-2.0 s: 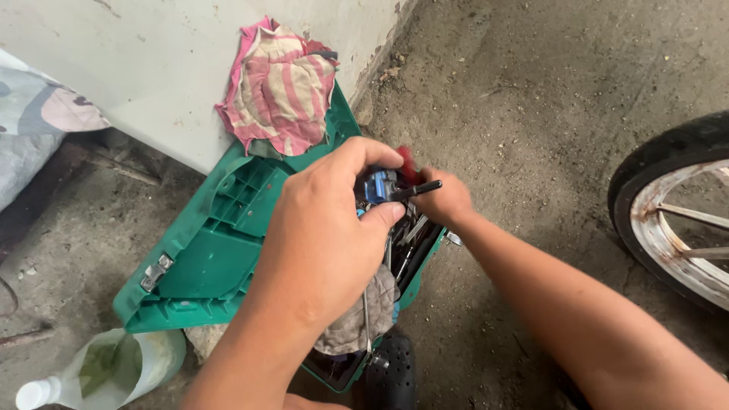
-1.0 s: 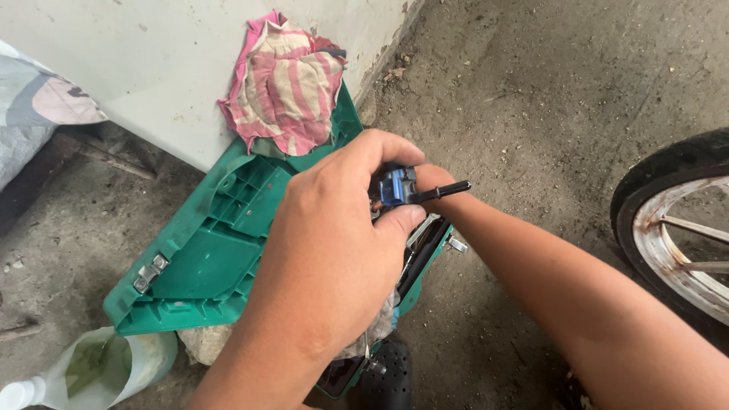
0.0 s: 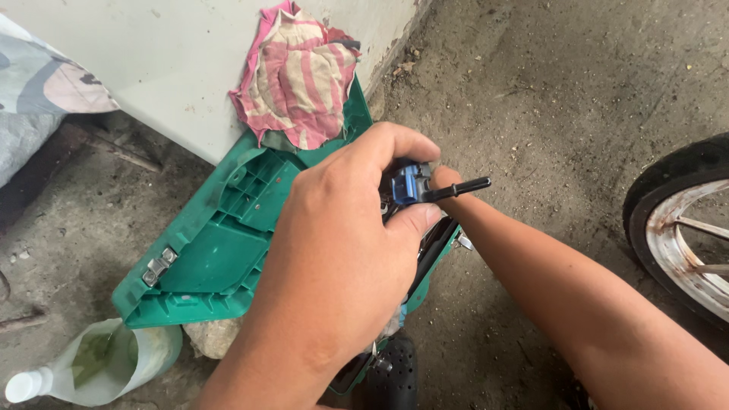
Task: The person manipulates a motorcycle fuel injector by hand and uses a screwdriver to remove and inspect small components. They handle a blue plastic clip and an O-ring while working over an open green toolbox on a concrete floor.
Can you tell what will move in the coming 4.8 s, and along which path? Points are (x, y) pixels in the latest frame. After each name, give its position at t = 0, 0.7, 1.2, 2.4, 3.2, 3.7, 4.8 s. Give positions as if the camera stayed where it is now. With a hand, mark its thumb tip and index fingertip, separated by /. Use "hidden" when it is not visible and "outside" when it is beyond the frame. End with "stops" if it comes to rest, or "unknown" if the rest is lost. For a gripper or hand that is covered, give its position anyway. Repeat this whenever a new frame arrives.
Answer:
black and blue fuel injector: (412, 186) (408, 185) (407, 186) (396, 182) (411, 188) (411, 190) (410, 200)
left hand: (438, 209)/(423, 157) (429, 209)/(417, 155) (430, 209)/(419, 156) (423, 202)/(408, 151) (434, 212)/(421, 158) (438, 209)/(422, 158) (428, 223)/(419, 173)
right hand: (411, 186)/(412, 188) (394, 194)/(381, 188) (395, 180)/(382, 181) (388, 197)/(377, 188) (396, 190)/(389, 186) (412, 219)/(405, 210) (410, 212)/(414, 207)

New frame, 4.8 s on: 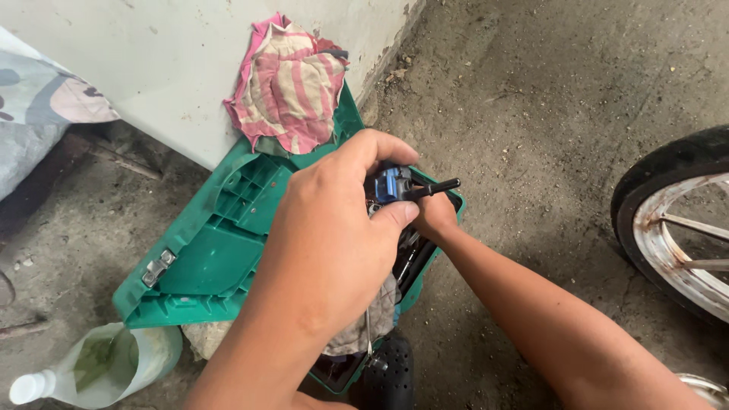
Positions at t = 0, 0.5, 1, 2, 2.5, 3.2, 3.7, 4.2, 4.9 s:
black and blue fuel injector: (394, 186) (391, 197) (392, 213) (346, 231) (380, 204) (348, 216) (359, 225) (385, 238) (404, 238)
blue and black handled screwdriver: (369, 321) (369, 321) (369, 321) (369, 321) (369, 321) (372, 269) (363, 291) (338, 284) (338, 284)
left hand: (410, 206)/(402, 162) (408, 219)/(400, 171) (408, 235)/(400, 190) (355, 242)/(355, 216) (385, 213)/(385, 194) (348, 221)/(347, 206) (358, 229)/(357, 214) (381, 239)/(385, 227) (395, 250)/(402, 237)
right hand: (405, 209)/(409, 204) (411, 203)/(416, 194) (443, 222)/(442, 198) (460, 242)/(448, 231) (419, 201)/(407, 197) (425, 258)/(420, 249) (426, 216)/(409, 196) (439, 204)/(427, 198) (424, 206)/(404, 202)

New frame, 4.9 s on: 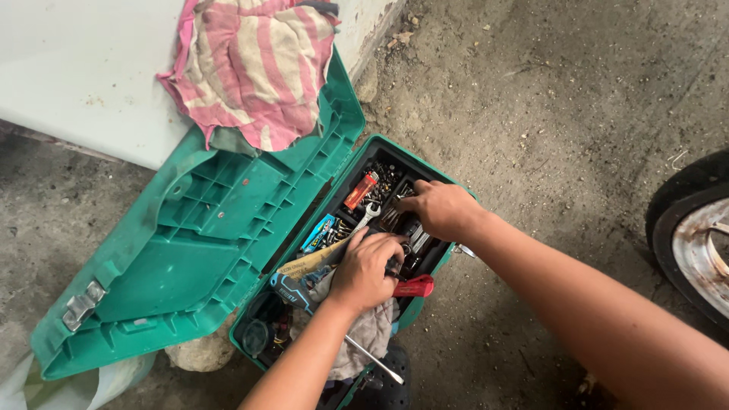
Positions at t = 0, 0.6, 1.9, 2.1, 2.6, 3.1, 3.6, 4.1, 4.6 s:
right hand: (424, 215)/(399, 209) (423, 212)/(400, 207) (423, 203)/(416, 199) (422, 198)/(413, 195) (422, 199)/(402, 199) (425, 203)/(407, 204) (422, 214)/(398, 215) (431, 192)/(416, 195) (428, 202)/(404, 196)

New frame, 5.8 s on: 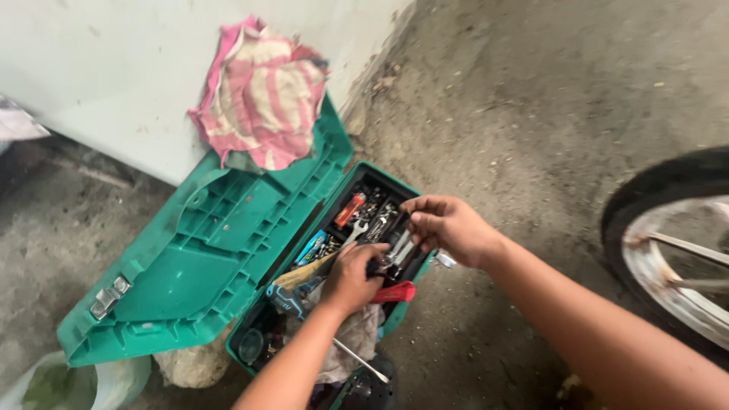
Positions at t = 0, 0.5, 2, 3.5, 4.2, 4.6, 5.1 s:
black and blue fuel injector: (376, 266) (428, 282) hidden hidden hidden hidden hidden
left hand: (376, 274)/(383, 250) (452, 294)/(449, 277) unknown
right hand: (413, 216)/(403, 211) (561, 367)/(523, 321) unknown

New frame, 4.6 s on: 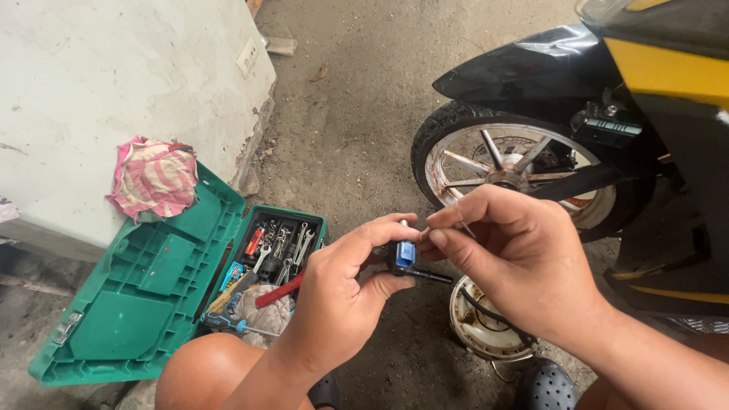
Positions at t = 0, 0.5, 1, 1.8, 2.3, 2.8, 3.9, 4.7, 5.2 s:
black and blue fuel injector: (402, 255) (397, 251) (411, 268) (414, 270) (415, 269) (415, 273) (414, 253) (416, 239) (407, 231)
thin bent metal pick: (456, 216) (452, 217) (465, 234) (461, 237) (464, 232) (459, 251) (475, 220) hidden hidden
left hand: (411, 278)/(412, 232) (408, 277)/(408, 232) (418, 293)/(414, 250) (424, 297)/(418, 243) (421, 292)/(420, 242) (421, 294)/(415, 246) (423, 279)/(417, 220) (418, 263)/(420, 218) (398, 244)/(413, 219)
right hand: (438, 238)/(435, 230) (434, 231)/(433, 228) (446, 252)/(438, 244) (442, 254)/(434, 247) (445, 248)/(437, 240) (432, 257)/(436, 249) (448, 242)/(451, 235) (452, 217)/(451, 215) (459, 204)/(466, 214)

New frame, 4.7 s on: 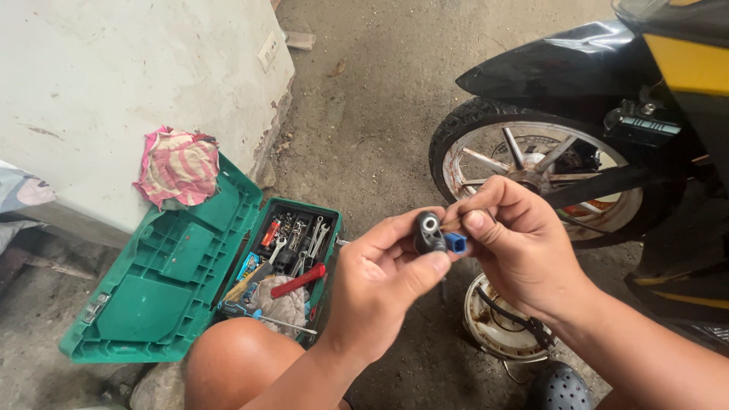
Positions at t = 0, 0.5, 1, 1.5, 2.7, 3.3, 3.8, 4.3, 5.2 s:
black and blue fuel injector: (436, 236) (426, 227) (408, 226) (416, 228) (427, 225) (364, 212) (366, 219) (379, 219) (341, 228)
thin bent metal pick: hidden hidden (441, 230) (443, 228) hidden hidden hidden hidden (385, 223)
left hand: (438, 260)/(440, 215) (418, 240)/(432, 216) (391, 223)/(412, 209) (395, 230)/(418, 224) (442, 247)/(428, 205) (383, 229)/(360, 193) (370, 230)/(360, 206) (385, 229)/(379, 211) (354, 213)/(349, 218)
right hand: (473, 215)/(471, 213) (480, 202)/(487, 212) (466, 223)/(471, 229) (463, 222)/(472, 229) (466, 217)/(464, 224) (439, 214)/(431, 196) (386, 235)/(387, 222) (391, 239)/(407, 236) (394, 230)/(396, 233)

